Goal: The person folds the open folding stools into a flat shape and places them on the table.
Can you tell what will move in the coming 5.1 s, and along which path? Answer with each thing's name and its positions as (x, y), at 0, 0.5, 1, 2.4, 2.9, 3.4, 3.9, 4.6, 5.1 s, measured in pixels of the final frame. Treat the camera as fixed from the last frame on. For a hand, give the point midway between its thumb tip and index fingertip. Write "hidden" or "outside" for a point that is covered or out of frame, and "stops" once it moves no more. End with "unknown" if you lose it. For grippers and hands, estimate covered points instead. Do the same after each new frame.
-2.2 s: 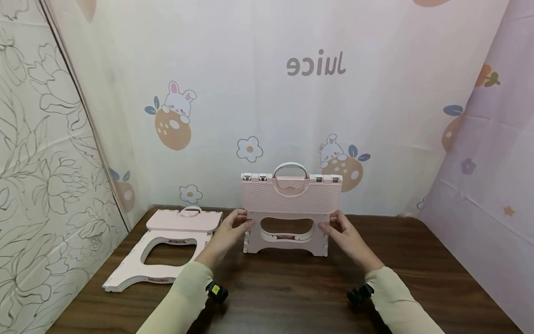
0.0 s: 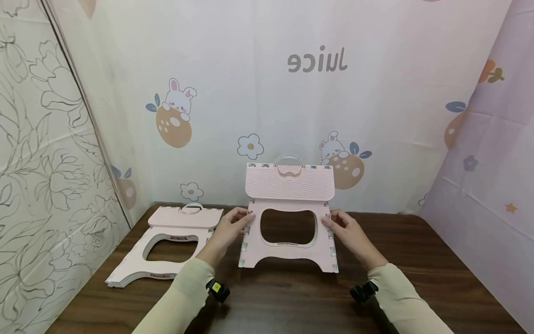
pink folding stool: (289, 212) (288, 215) (289, 219) (292, 226) (295, 226) (301, 226) (312, 229) (332, 231) (348, 232)
left hand: (261, 215) (261, 217) (260, 220) (263, 227) (266, 230) (271, 233) (282, 235) (304, 239) (320, 239)
right hand: (332, 221) (333, 223) (333, 225) (336, 230) (338, 233) (345, 234) (356, 234) (378, 236) (393, 237)

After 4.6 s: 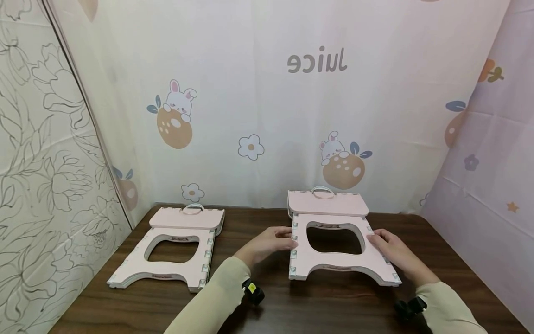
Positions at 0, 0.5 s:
pink folding stool: (333, 231) (349, 231)
left hand: (305, 239) (320, 239)
right hand: (379, 236) (394, 236)

